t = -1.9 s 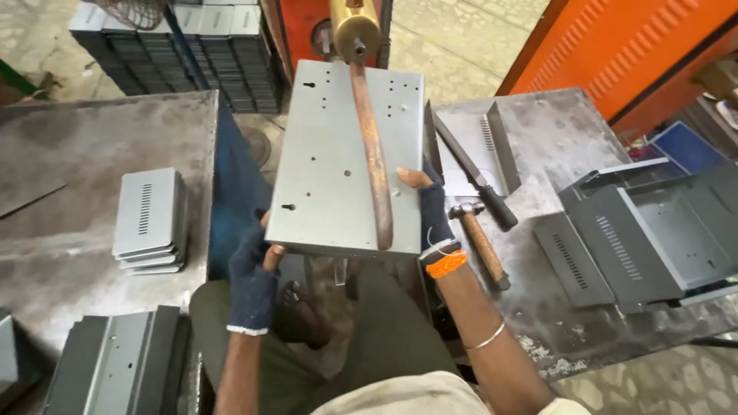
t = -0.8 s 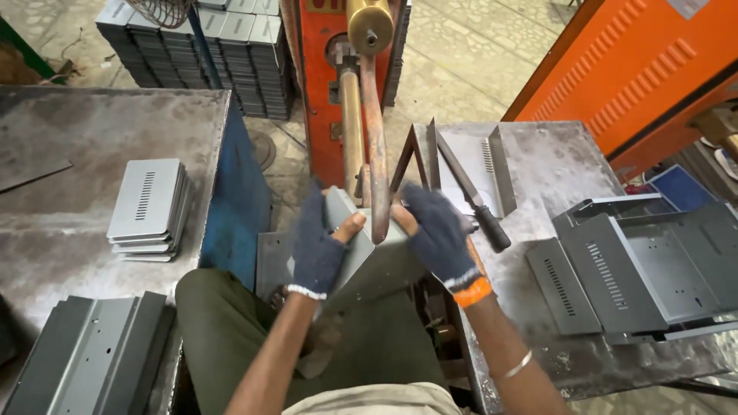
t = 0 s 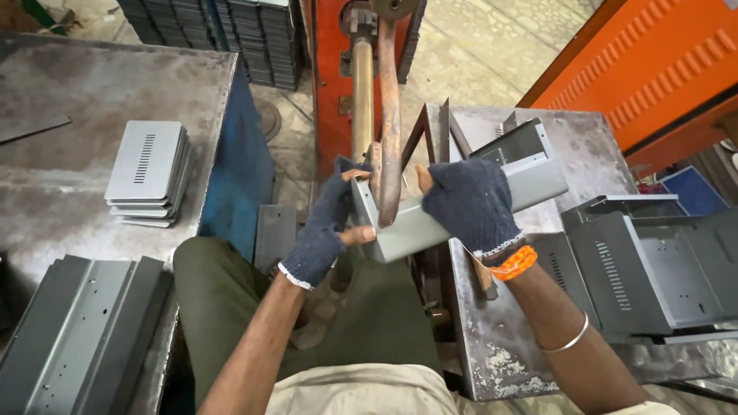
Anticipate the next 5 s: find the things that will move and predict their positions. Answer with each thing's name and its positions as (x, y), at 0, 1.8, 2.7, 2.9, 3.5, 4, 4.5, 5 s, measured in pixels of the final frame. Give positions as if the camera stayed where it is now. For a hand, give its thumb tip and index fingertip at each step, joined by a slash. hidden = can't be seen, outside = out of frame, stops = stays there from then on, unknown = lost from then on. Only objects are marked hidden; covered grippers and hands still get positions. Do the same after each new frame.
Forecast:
grey metal enclosure with vented end: (455, 196) (415, 255) (300, 234) (357, 301) (447, 279) (446, 266) (441, 260) (329, 280)
ball-peen hammer with wooden handle: (484, 277) (484, 277) (484, 277) (484, 244) (514, 341) outside (426, 405) (473, 245)
left hand: (384, 234)/(366, 172) (268, 223)/(300, 200) (358, 223)/(333, 255) (352, 262)/(342, 299) (364, 268)/(371, 289) (368, 273)/(378, 286) (364, 274)/(376, 281) (349, 258)/(334, 282)
right hand: (420, 180)/(436, 190) (410, 218)/(430, 259) (426, 249)/(425, 221) (474, 229)/(482, 214) (521, 302)/(522, 298) (401, 394)/(423, 356) (406, 388)/(428, 357) (470, 259)/(476, 242)

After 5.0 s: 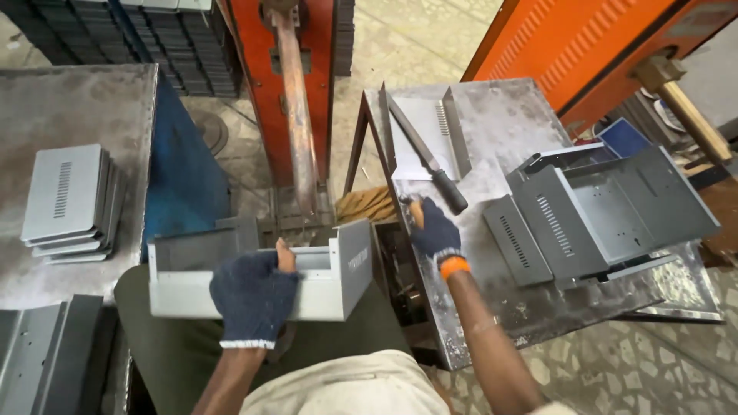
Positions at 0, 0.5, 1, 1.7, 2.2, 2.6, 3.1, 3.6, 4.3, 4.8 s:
grey metal enclosure with vented end: (263, 271) (194, 191) (175, 158) (174, 163) (195, 147) (198, 160) (300, 313) (710, 164) (590, 161) (590, 161)
grey folded metal chassis with holes: (40, 363) (40, 363) (40, 363) (40, 363) (40, 363) (40, 363) (40, 363) hidden hidden outside
left hand: (280, 245)/(270, 273) (268, 183)/(257, 200) (267, 162)/(253, 172) (276, 175)/(262, 176) (286, 152)/(274, 149) (283, 158)/(270, 157) (376, 264)/(352, 295) (604, 307)/(630, 285) (461, 236)/(465, 220) (110, 300)/(73, 289)
right hand: (417, 230)/(421, 213) (335, 225)/(336, 172) (307, 222)/(317, 157) (311, 217)/(320, 164) (334, 170)/(323, 150) (326, 177)/(319, 158) (422, 215)/(413, 234) outside (509, 224)/(516, 210) (202, 280)/(191, 264)

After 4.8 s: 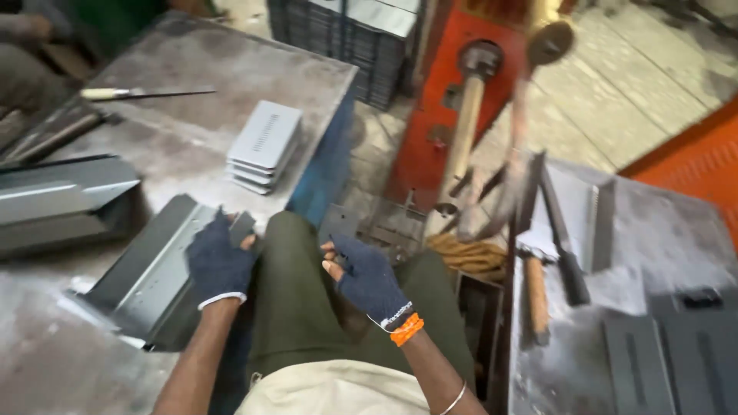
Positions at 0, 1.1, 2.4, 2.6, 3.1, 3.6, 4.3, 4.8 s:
grey folded metal chassis with holes: (161, 274) (324, 132) (551, 106) (680, 172) (558, 247) (531, 252) (557, 256) (581, 210)
small grey vented end plate: (265, 135) (268, 119) (276, 190) (340, 248) (387, 258) (415, 277) (428, 266) (447, 212)
left hand: (253, 242)/(237, 222) (293, 155)/(250, 113) (278, 190)/(315, 195) (343, 233)/(370, 233) (398, 267)/(414, 264) (406, 259)/(421, 280) (451, 351)/(417, 239) (471, 289)/(435, 192)
right hand: (327, 267)/(326, 249) (354, 210)/(386, 192) (473, 236)/(470, 229) (534, 262)/(540, 246) (542, 316)/(548, 289) (499, 323)/(485, 312) (512, 311)/(507, 289) (534, 251)/(521, 241)

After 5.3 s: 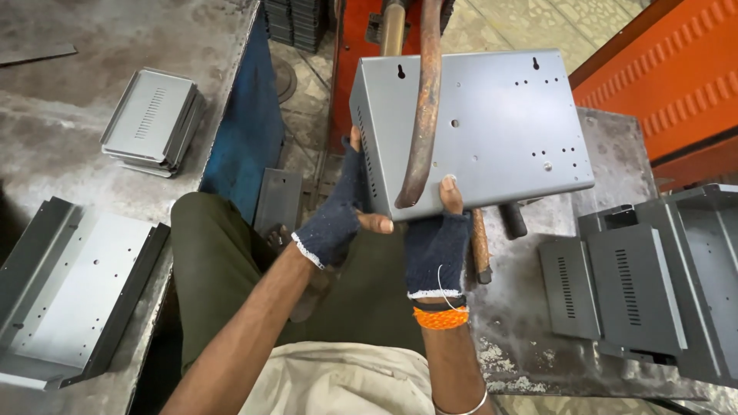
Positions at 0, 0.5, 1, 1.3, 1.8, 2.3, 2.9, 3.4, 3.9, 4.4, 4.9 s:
grey folded metal chassis with holes: (473, 133) (476, 132) (455, 166) (459, 156) (460, 145) (462, 150) (460, 147) (463, 142) (466, 134) (475, 134) (448, 131)
small grey vented end plate: (366, 148) (362, 150) (388, 245) (423, 250) (427, 241) (429, 240) (424, 240) (422, 236) (441, 230) (458, 234) (425, 230)
left hand: (402, 229)/(355, 121) (396, 230)/(349, 118) (335, 173)/(335, 128) (355, 186)/(376, 156) (365, 186)/(385, 168) (368, 191)/(382, 166) (369, 185)/(382, 166) (363, 185)/(374, 167) (376, 194)/(384, 174) (397, 214)/(398, 183) (363, 206)/(358, 164)
right hand: (457, 173)/(447, 166) (454, 169)/(441, 165) (477, 223)/(480, 211) (507, 207)/(506, 198) (513, 206)/(506, 194) (517, 203)/(511, 193) (510, 198)/(503, 190) (511, 197)/(507, 186) (517, 175)/(509, 174) (520, 168)/(513, 175) (508, 179)/(497, 173)

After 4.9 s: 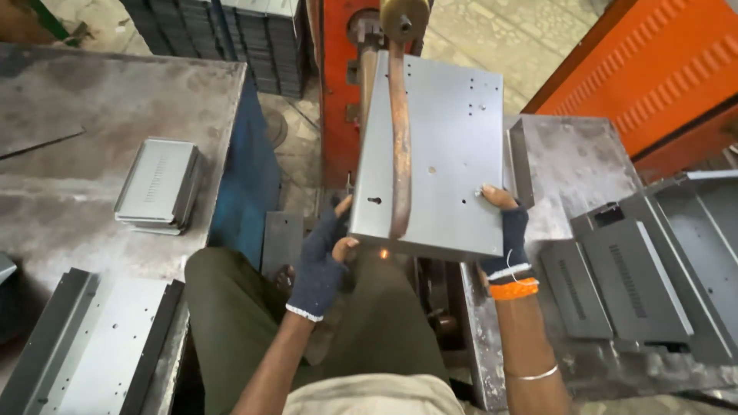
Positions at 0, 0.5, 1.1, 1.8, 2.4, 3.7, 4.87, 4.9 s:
ball-peen hammer with wooden handle: (484, 266) (484, 266) (484, 266) (477, 244) (461, 327) (477, 329) (427, 306) (428, 304)
grey folded metal chassis with holes: (430, 157) (379, 151) (392, 155) (410, 234) (398, 249) (383, 185) (364, 181) (363, 181)
small grey vented end plate: (424, 250) (356, 245) (374, 242) (358, 263) (354, 277) (333, 235) (318, 233) (317, 232)
left hand: (363, 236)/(353, 198) (295, 215)/(298, 189) (307, 213)/(300, 198) (379, 225)/(345, 210) (367, 233)/(338, 231) (292, 225)/(315, 210) (278, 235)/(315, 221) (278, 235)/(314, 220)
right hand: (493, 192)/(482, 187) (431, 198)/(425, 183) (454, 210)/(430, 200) (463, 250)/(499, 238) (441, 309)/(447, 288) (457, 323)/(467, 290) (415, 304)/(422, 283) (417, 304)/(425, 282)

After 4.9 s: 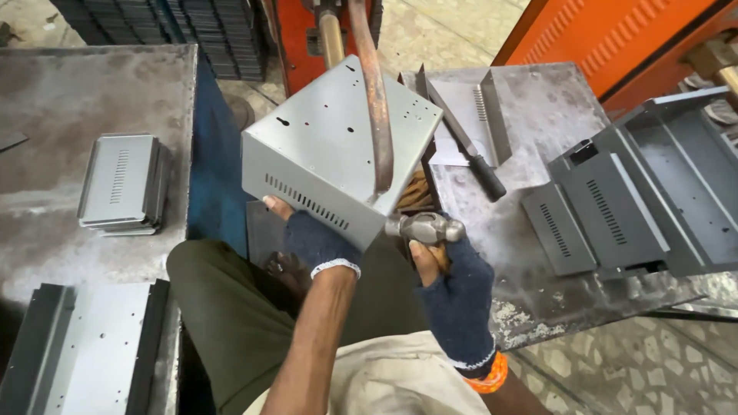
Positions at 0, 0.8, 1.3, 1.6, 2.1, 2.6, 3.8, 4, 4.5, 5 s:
ball-peen hammer with wooden handle: (431, 240) (482, 183) (478, 220) stops
grey folded metal chassis with holes: (346, 141) (397, 189) (441, 172) (455, 153) (457, 157) (458, 142) (349, 228) (330, 243) (273, 155) (273, 148)
small grey vented end plate: (307, 199) (340, 207) (356, 191) (361, 187) (360, 192) (363, 176) (380, 249) (415, 247) (398, 188) (398, 179)
left hand: (268, 205)/(301, 190) (315, 182)/(310, 172) (374, 184)/(346, 139) (379, 197)/(353, 142) (381, 203)/(355, 149) (384, 186)/(358, 134) (286, 239)/(305, 232) (344, 206)/(336, 244) (354, 143)/(329, 158) (345, 131)/(325, 141)
right hand: (418, 250)/(423, 228) (472, 169)/(488, 150) (404, 135)/(425, 164) (411, 140)/(430, 157) (409, 141)/(428, 161) (406, 125)/(435, 155) (476, 200)/(462, 238) (519, 191)/(466, 167) (378, 209)/(399, 137) (383, 198)/(397, 138)

